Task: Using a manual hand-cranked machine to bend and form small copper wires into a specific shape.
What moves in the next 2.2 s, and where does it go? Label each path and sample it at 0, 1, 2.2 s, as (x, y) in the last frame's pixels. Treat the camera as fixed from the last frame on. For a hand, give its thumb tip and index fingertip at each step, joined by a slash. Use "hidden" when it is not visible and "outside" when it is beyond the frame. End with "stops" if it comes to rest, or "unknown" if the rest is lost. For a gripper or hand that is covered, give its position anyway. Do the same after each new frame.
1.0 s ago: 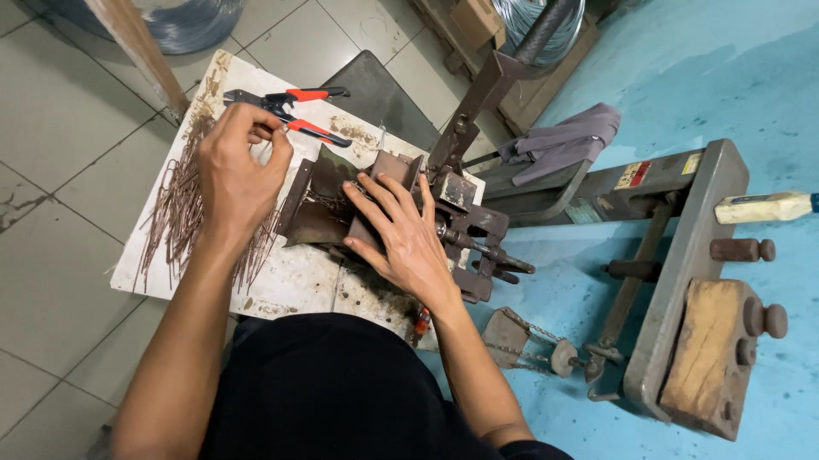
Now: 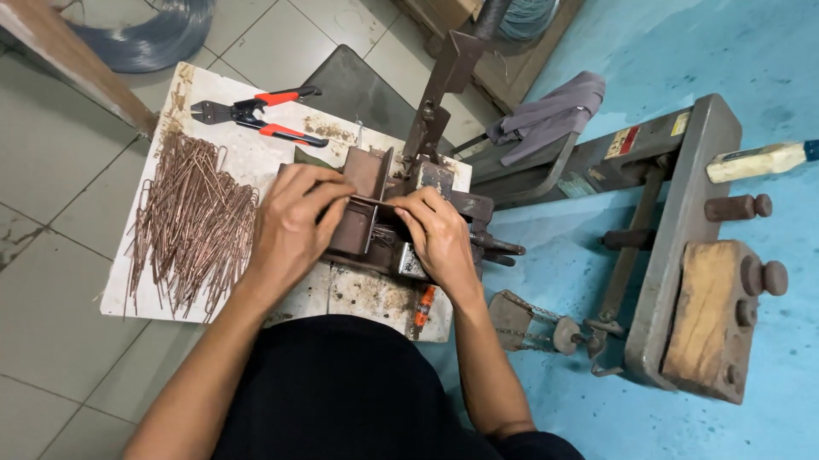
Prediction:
left hand: (340, 197)/(350, 195) (355, 224)/(369, 213) (381, 241)/(377, 199)
right hand: (394, 209)/(382, 204) (407, 225)/(397, 213) (370, 288)/(385, 253)

